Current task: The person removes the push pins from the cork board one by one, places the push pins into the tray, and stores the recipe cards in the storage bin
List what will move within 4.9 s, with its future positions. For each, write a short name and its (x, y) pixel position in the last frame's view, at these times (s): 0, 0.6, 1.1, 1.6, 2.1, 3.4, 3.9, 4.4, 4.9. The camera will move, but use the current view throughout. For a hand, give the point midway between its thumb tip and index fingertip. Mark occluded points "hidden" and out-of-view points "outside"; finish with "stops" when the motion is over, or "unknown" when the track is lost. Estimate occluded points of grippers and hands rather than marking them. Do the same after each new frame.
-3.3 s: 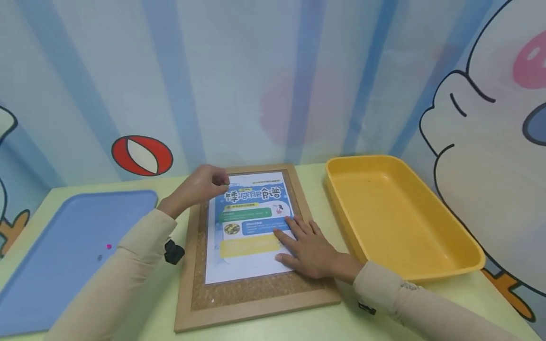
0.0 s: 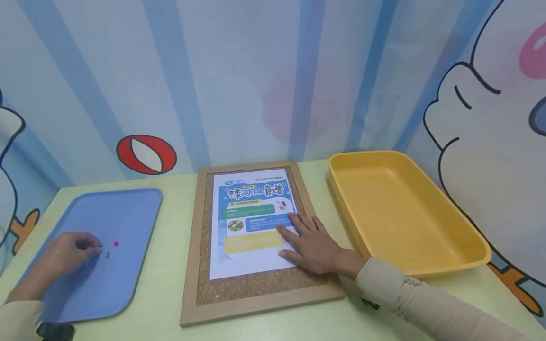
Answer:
left hand: (110, 242) (111, 243) (110, 235) (153, 217) (202, 208) (226, 199) (225, 197) (223, 195) (219, 195)

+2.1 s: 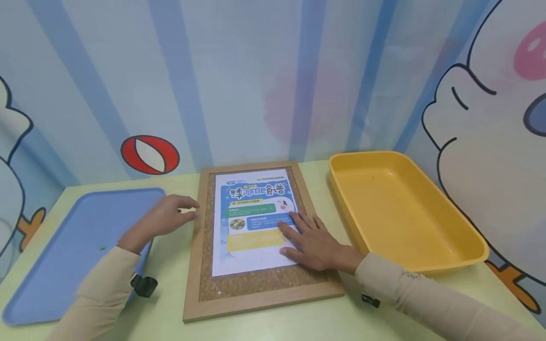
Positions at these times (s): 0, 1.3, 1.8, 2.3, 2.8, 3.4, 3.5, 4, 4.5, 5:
left hand: (204, 207) (227, 199) (227, 196) (225, 194) (221, 195) (219, 194) (218, 195) (219, 198) (220, 199) unknown

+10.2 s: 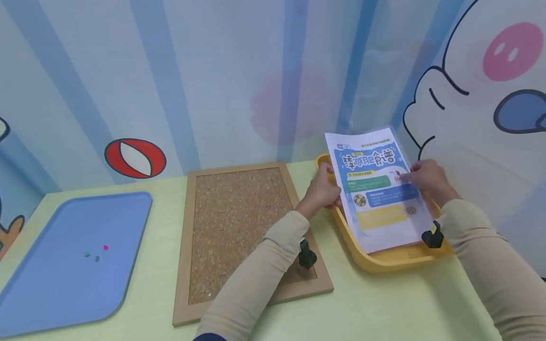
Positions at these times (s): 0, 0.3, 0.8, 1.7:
stack of printed recipe cards: (379, 189) (380, 193) (378, 198) (372, 201)

